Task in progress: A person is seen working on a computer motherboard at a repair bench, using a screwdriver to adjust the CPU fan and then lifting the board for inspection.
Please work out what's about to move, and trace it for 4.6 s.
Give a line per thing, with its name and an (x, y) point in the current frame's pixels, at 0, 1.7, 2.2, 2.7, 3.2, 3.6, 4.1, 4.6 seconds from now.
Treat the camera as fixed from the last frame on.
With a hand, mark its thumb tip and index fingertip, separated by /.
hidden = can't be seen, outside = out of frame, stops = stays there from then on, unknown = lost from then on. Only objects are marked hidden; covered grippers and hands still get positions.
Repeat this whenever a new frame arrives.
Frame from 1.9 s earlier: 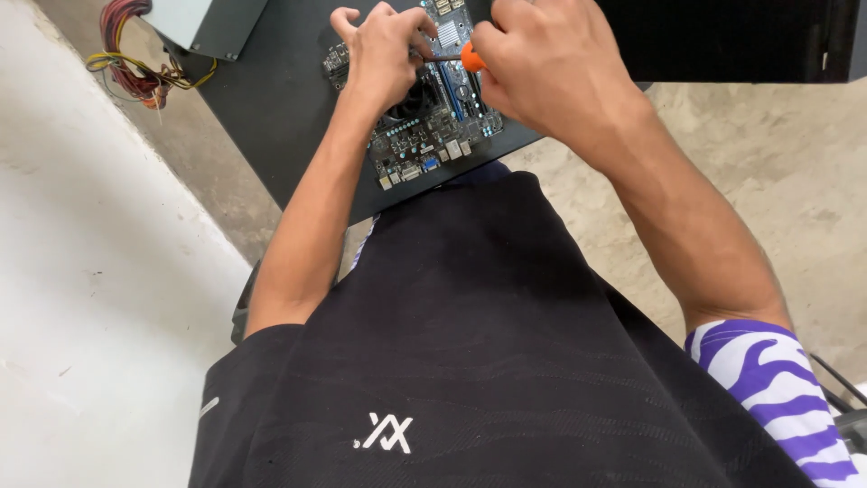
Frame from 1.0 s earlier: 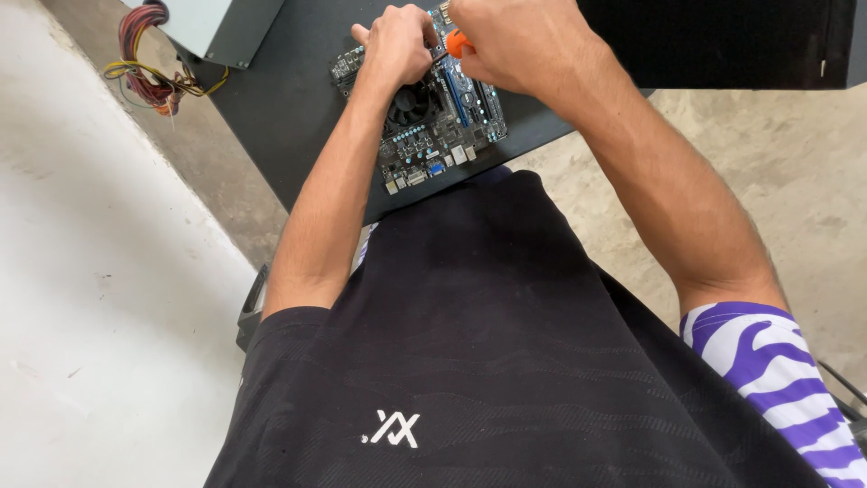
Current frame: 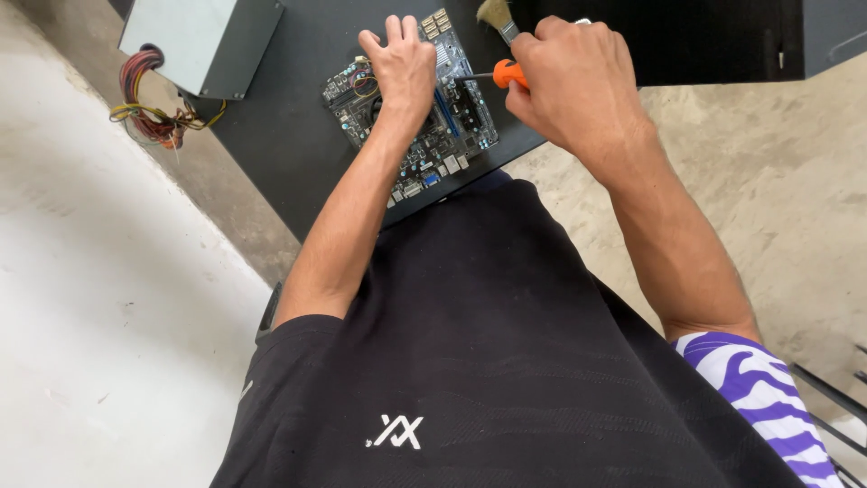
orange-handled screwdriver: (503, 75) (480, 74) (457, 64) (437, 56) (407, 75) (395, 49) (403, 74) (409, 74)
left hand: (404, 71)/(416, 70) (421, 83)/(421, 80) (393, 84)/(403, 53) (395, 70)/(399, 76) (396, 85)/(406, 86) (415, 80)/(407, 90) (408, 84)/(411, 83) (416, 75)/(420, 74)

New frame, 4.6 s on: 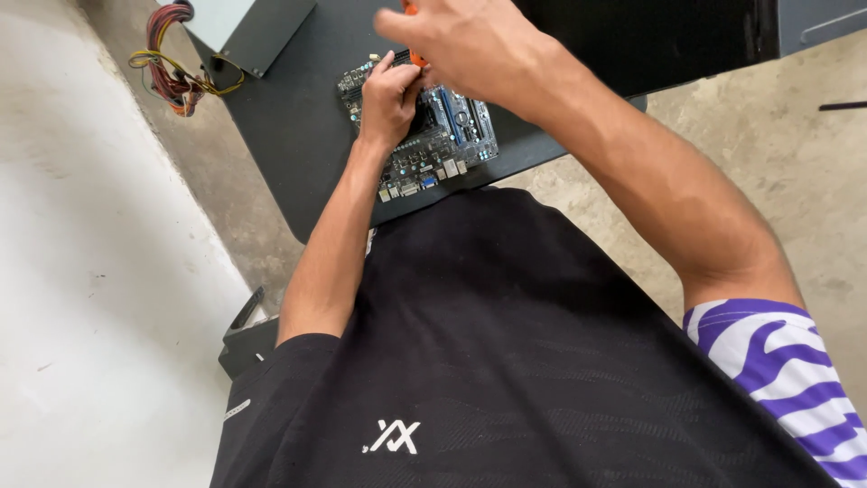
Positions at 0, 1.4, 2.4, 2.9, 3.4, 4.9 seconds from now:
left hand: (426, 75)/(431, 75) (412, 83)/(424, 82) (418, 77)/(415, 87) (415, 82)/(425, 72) (416, 76)/(428, 83) (393, 126)/(421, 84)
right hand: (426, 46)/(431, 35) (423, 51)/(445, 49) (444, 43)/(435, 49) (414, 50)/(441, 49) (433, 46)/(450, 55) unknown

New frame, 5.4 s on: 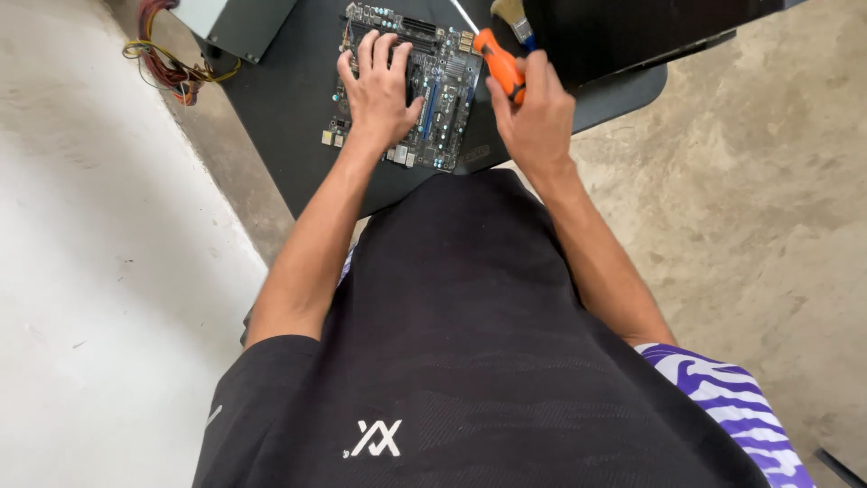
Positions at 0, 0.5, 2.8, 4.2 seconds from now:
orange-handled screwdriver: (488, 46) (492, 82) (408, 17) (420, 89)
left hand: (422, 97)/(405, 47) (414, 88)/(409, 48) (341, 142)/(315, 118) (309, 102)/(312, 90)
right hand: (490, 79)/(520, 76) (495, 114)/(518, 106) unknown

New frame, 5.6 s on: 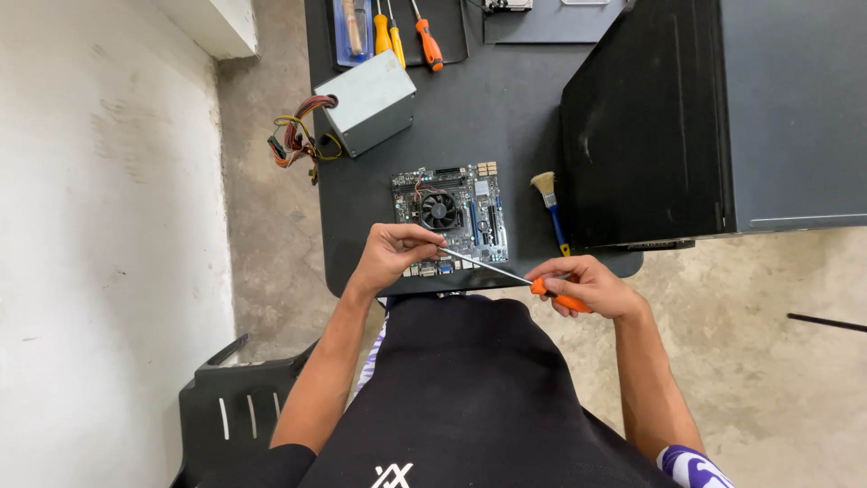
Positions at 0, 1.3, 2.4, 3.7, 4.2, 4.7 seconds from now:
orange-handled screwdriver: (536, 285) (547, 256) (488, 170) (510, 191) (506, 198) (496, 202)
left hand: (438, 247)/(445, 236) (452, 260)/(455, 245) (436, 206)/(462, 191) (455, 229)/(456, 224) (459, 226)/(471, 215) (471, 221)/(474, 210)
right hand: (544, 283)/(528, 278) (577, 258)/(578, 237) (470, 176)/(483, 163) (485, 197)/(498, 187) (477, 192)/(483, 176) (482, 201)/(475, 182)

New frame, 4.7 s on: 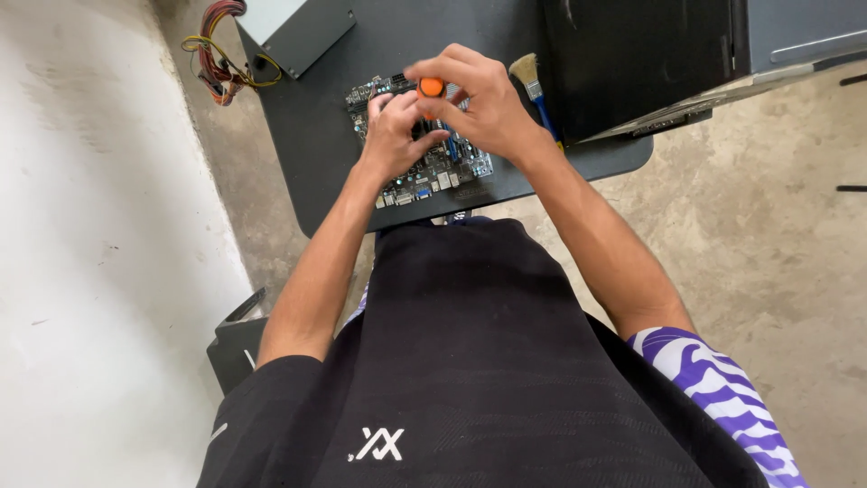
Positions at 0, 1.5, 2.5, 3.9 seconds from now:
orange-handled screwdriver: (431, 91) (436, 106) (439, 111) hidden
left hand: (437, 129)/(437, 114) (437, 119)/(425, 127) (437, 121)/(436, 119) (429, 125)/(433, 129)
right hand: (424, 96)/(409, 71) (431, 125)/(448, 106) (445, 135)/(434, 84) (428, 110)/(446, 100)

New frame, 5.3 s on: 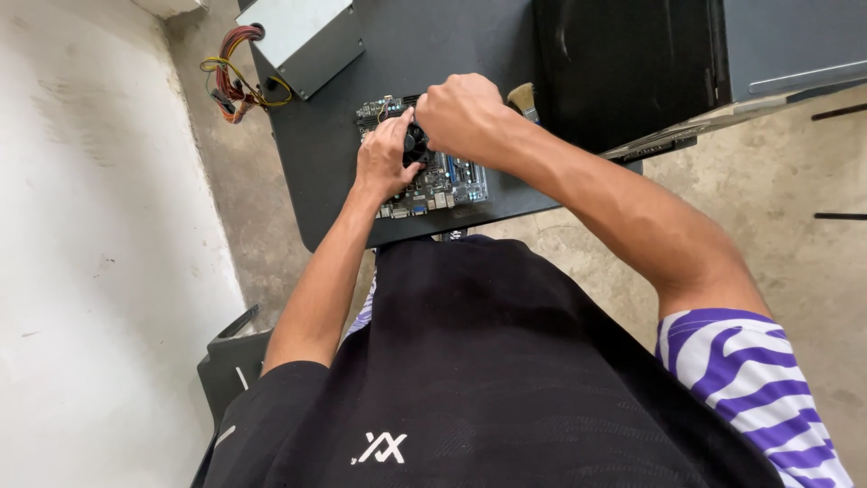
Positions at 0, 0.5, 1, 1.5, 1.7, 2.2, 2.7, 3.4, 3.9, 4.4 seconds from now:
left hand: (419, 168)/(407, 112) (419, 168)/(406, 118) (421, 167)/(409, 117) (394, 172)/(384, 120) (400, 172)/(386, 125) (388, 172)/(383, 124) (392, 172)/(382, 126) (398, 174)/(383, 124) (408, 171)/(393, 121) (406, 170)/(392, 124)
right hand: (428, 145)/(443, 123) (437, 120)/(444, 134) (429, 112)/(427, 116) (507, 160)/(508, 147) (503, 174)/(503, 157) (420, 169)/(414, 119) (417, 170)/(409, 121) (423, 174)/(407, 121) (420, 156)/(415, 122) (419, 127)/(418, 125)

